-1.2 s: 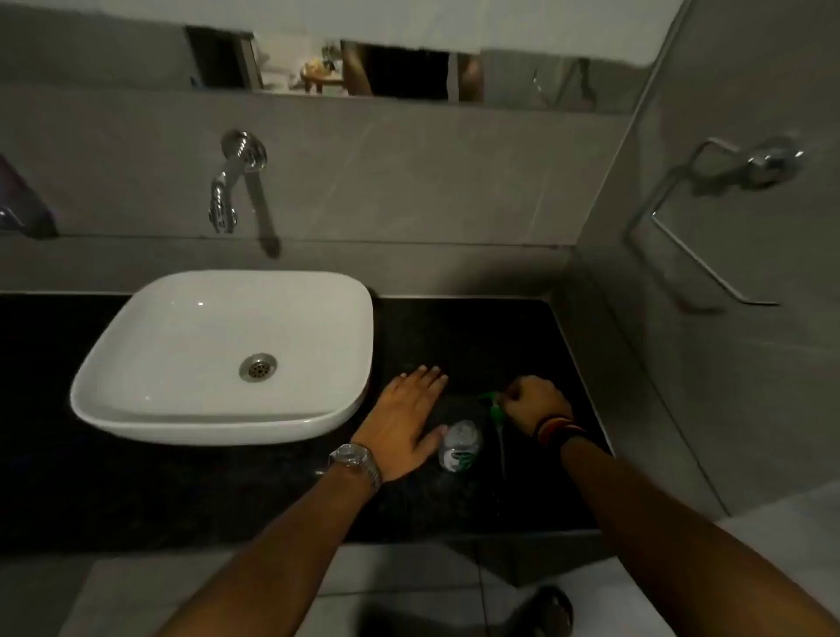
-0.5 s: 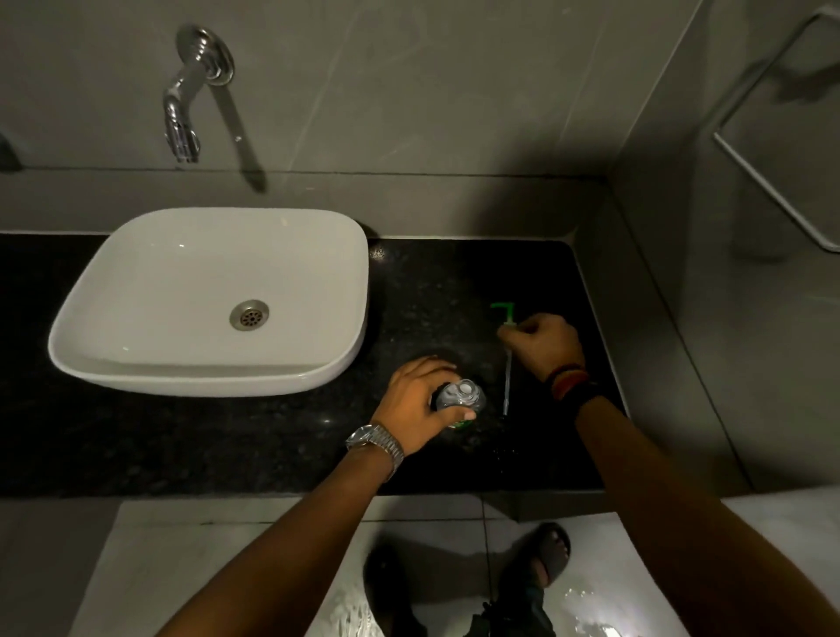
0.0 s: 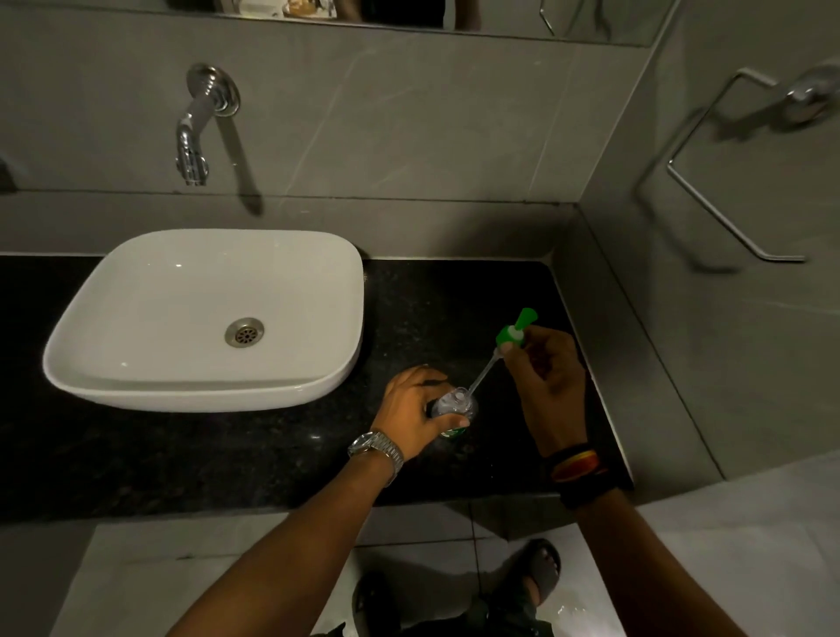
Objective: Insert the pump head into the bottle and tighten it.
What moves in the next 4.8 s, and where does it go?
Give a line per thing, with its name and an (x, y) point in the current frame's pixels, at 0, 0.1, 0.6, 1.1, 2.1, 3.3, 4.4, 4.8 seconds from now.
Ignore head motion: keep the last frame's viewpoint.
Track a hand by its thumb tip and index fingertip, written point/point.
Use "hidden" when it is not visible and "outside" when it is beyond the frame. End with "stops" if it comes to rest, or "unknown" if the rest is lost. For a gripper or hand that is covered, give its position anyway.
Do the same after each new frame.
green pump head with tube: (512, 335) (510, 337) (469, 378) (458, 387) (468, 385) stops
right hand: (506, 347)/(519, 334) (503, 349)/(515, 338) (464, 397)/(474, 375) (461, 401)/(466, 384) (451, 403)/(470, 395) (444, 407)/(468, 384) (456, 404)/(462, 393) (462, 399)/(483, 366)

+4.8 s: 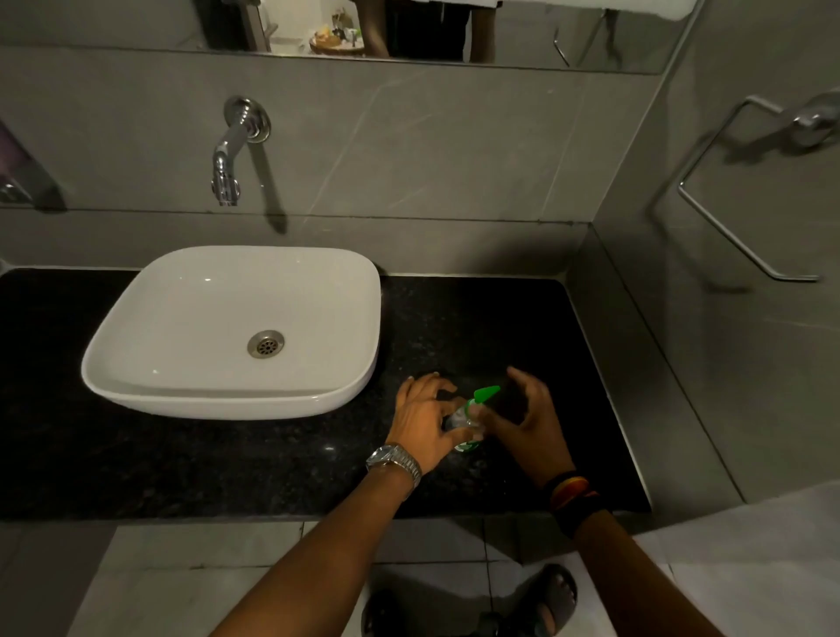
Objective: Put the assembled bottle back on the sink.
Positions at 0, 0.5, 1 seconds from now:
left hand: (479, 429)/(466, 405) (479, 434)/(466, 407) (459, 433)/(456, 375)
right hand: (475, 412)/(496, 380) (475, 410)/(472, 422) (481, 407)/(481, 420)

